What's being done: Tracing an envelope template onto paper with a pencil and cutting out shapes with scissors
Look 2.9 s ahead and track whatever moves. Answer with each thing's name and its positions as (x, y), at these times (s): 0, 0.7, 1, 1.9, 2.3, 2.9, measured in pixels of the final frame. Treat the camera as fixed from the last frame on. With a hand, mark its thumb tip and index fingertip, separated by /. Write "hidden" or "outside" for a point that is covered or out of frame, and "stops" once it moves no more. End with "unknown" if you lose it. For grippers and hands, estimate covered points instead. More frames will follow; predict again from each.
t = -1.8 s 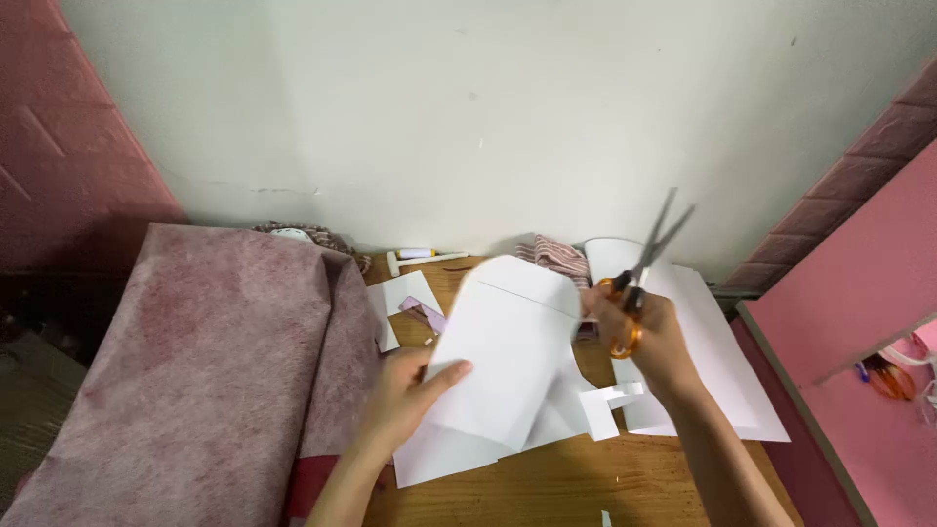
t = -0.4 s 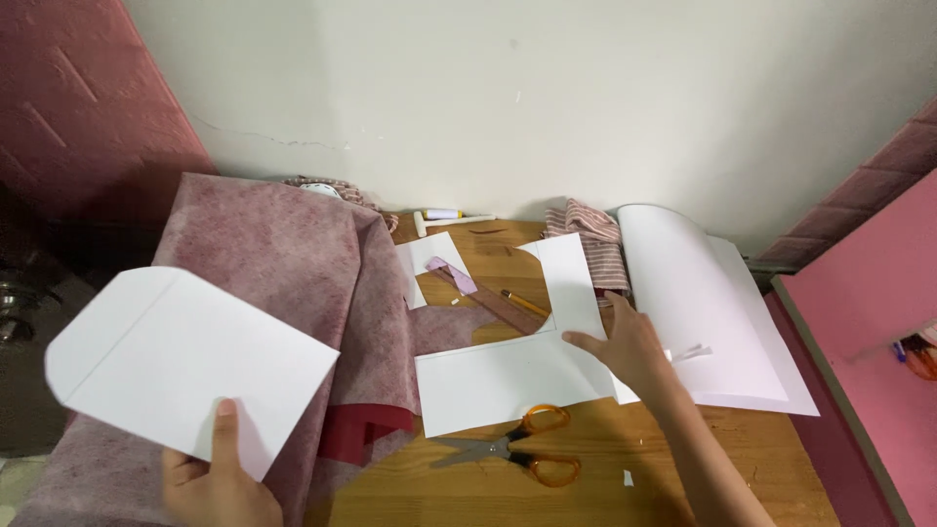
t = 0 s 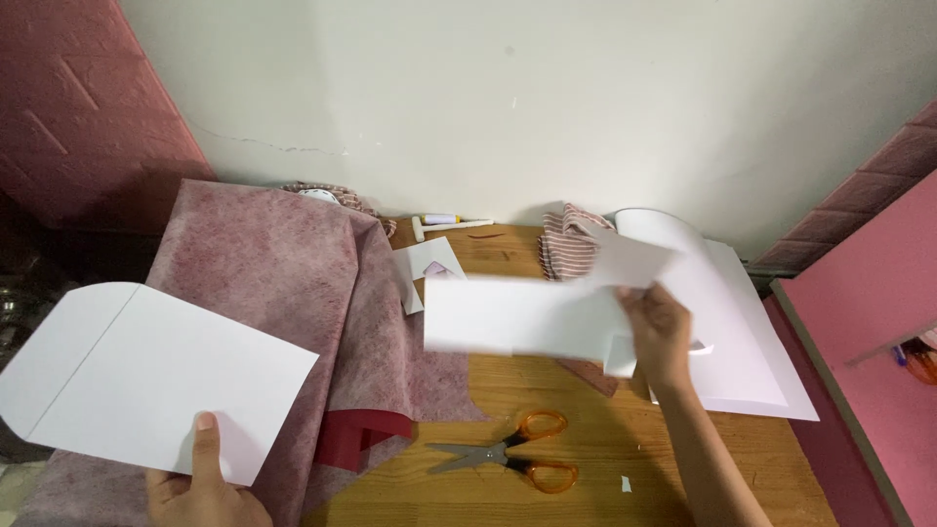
white paper envelope template: (158, 381) (305, 355) (464, 332) (467, 349) stops
L-shaped white paper offcut: (549, 315) hidden hidden (919, 477) outside outside
large folded white paper sheets: (717, 322) (717, 322) (717, 322) (725, 315) (734, 317) (670, 300)
left hand: (204, 416)/(184, 416) (317, 397)/(233, 369) (443, 358)/(406, 298) (698, 409)/(700, 343) (668, 375)/(677, 318) (585, 326)/(597, 350)

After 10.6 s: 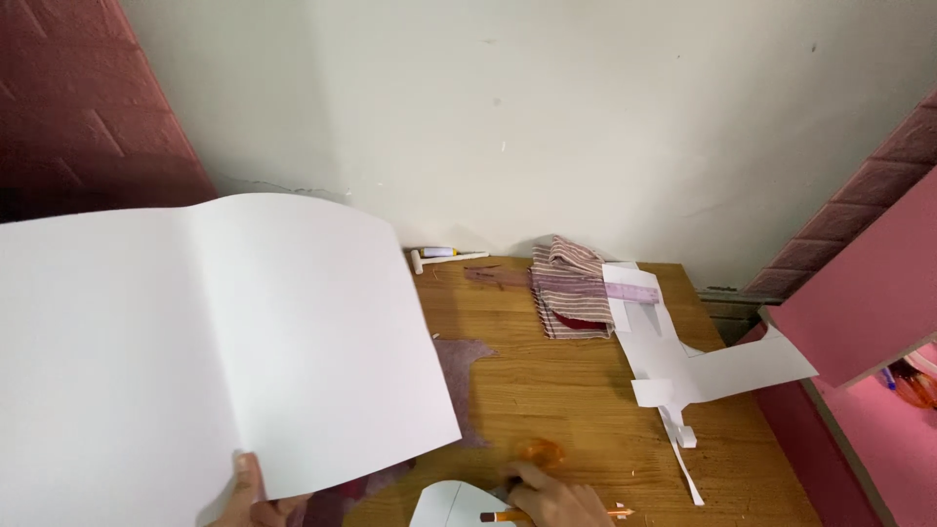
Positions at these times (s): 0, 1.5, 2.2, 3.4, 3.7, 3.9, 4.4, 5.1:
white paper envelope template: (457, 508) (774, 321) (756, 313) (506, 384) (510, 378) (509, 379) (510, 378) (495, 361)
large folded white paper sheets: (220, 359) (541, 310) (565, 355) (565, 355) (565, 355) (571, 350) (571, 351) (556, 344)
orange pencil: (553, 514) (813, 411) (799, 399) (578, 403) (579, 402) (580, 402) (581, 404) (562, 399)
left hand: (248, 458)/(280, 487) (543, 394)/(571, 387) (610, 490)/(624, 490) (431, 369)/(434, 348) (413, 314)/(418, 304) (413, 308)/(420, 296) (444, 315)/(439, 314) (430, 351)/(422, 345)
right hand: (502, 510)/(512, 509) (774, 369)/(777, 368) (781, 343)/(801, 366) (535, 367)/(558, 377) (538, 361)/(554, 376) (536, 362)/(558, 377) (538, 363)/(561, 377) (532, 351)/(551, 363)

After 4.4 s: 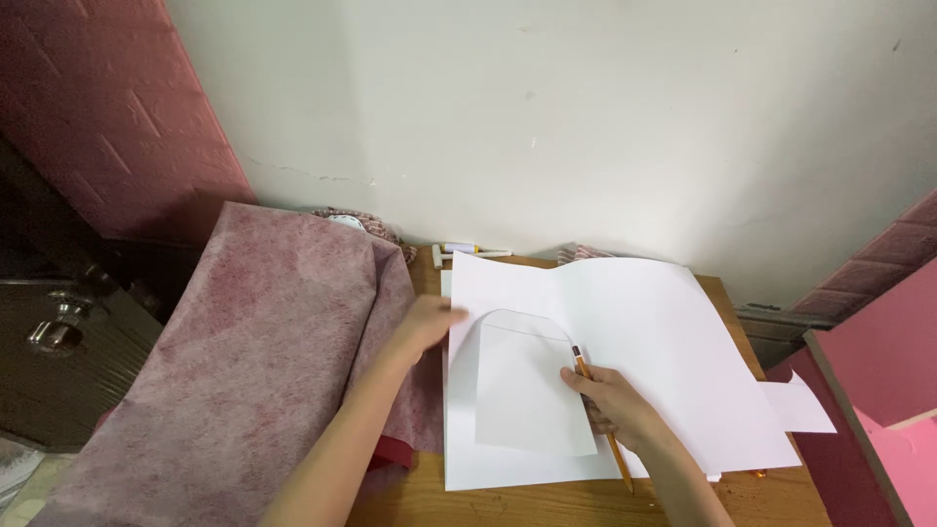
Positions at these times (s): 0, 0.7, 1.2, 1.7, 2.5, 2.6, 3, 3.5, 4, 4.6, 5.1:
white paper envelope template: (530, 384) (517, 364) (484, 382) (506, 382) (519, 371) (513, 372) (493, 379) stops
large folded white paper sheets: (597, 363) (582, 354) (579, 355) (583, 353) (595, 349) (594, 346) (587, 350) stops
orange pencil: (603, 419) (584, 411) (562, 407) (581, 411) (588, 389) (584, 392) (571, 392) stops
left hand: (466, 313)/(462, 311) (449, 350)/(442, 342) (432, 423)/(441, 401) (448, 407)/(456, 418) (467, 400)/(458, 411) (463, 407)/(445, 400) (444, 415)/(445, 411) stops
right hand: (561, 371)/(585, 388) (556, 358)/(575, 371) (521, 364)/(544, 377) (542, 364)/(559, 378) (548, 347)/(553, 357) (544, 350)/(557, 361) (526, 359)/(549, 383) (524, 366)/(547, 384) (523, 366)/(546, 394) (522, 368)/(547, 391) (520, 374)/(543, 381)

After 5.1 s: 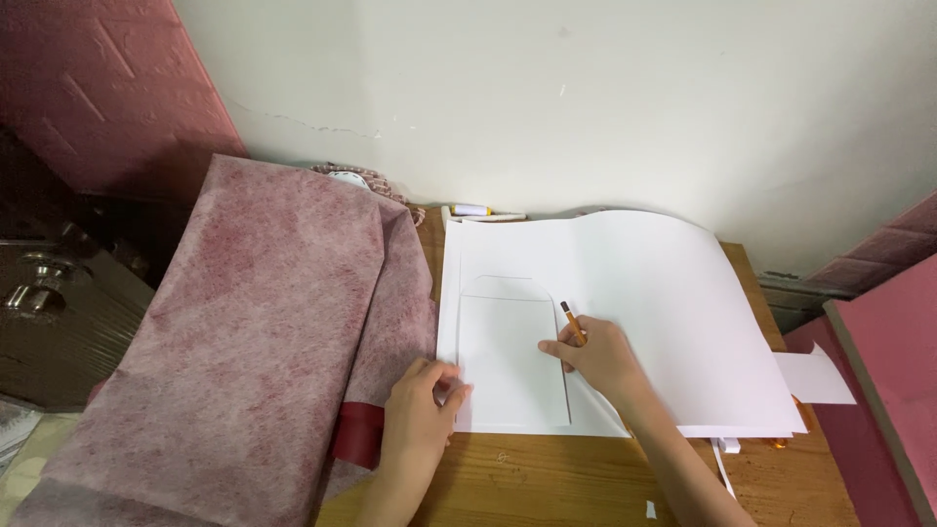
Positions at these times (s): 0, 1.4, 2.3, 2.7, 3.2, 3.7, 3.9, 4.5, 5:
orange pencil: (597, 367) (620, 403) (622, 411) (616, 412) (619, 414) (621, 416) (622, 417) (608, 412) (611, 415)
left hand: (469, 387)/(462, 381) (545, 424)/(527, 373) (543, 423)/(529, 375) (544, 422)/(529, 376) (543, 423)/(528, 377) (544, 423)/(528, 376) (544, 423)/(528, 376) (531, 382)/(509, 338) (515, 355)/(472, 302)
right hand: (541, 345)/(566, 353) (564, 435)/(563, 372) (569, 403)/(576, 401) (565, 405)/(581, 417) (564, 409)/(580, 412) (566, 408)/(578, 411) (564, 410)/(578, 406) (551, 408)/(538, 371) (556, 407)/(540, 372)

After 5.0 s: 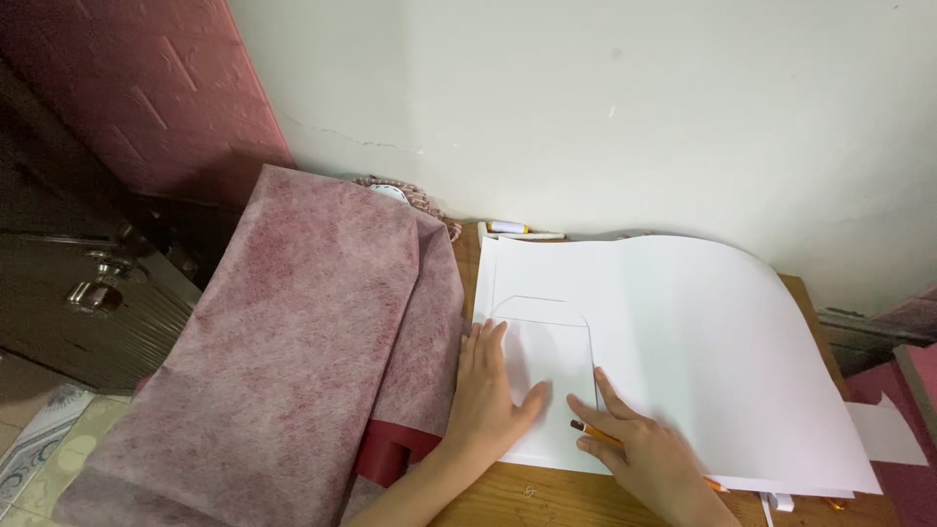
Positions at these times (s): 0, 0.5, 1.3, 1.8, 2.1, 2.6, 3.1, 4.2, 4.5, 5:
left hand: (544, 383)/(503, 324) (538, 384)/(504, 328) (489, 375)/(485, 359) (493, 371)/(487, 374) (491, 367)/(490, 373) (473, 362)/(490, 376) (531, 378)/(501, 352) (576, 413)/(546, 344) stops
right hand: (584, 440)/(569, 400) (584, 442)/(569, 400) (584, 441)/(569, 400) (584, 440)/(569, 401) (585, 441)/(570, 400) (584, 440)/(570, 400) (585, 440)/(570, 399) (594, 433)/(576, 393) (592, 437)/(577, 394) (594, 472)/(584, 380)

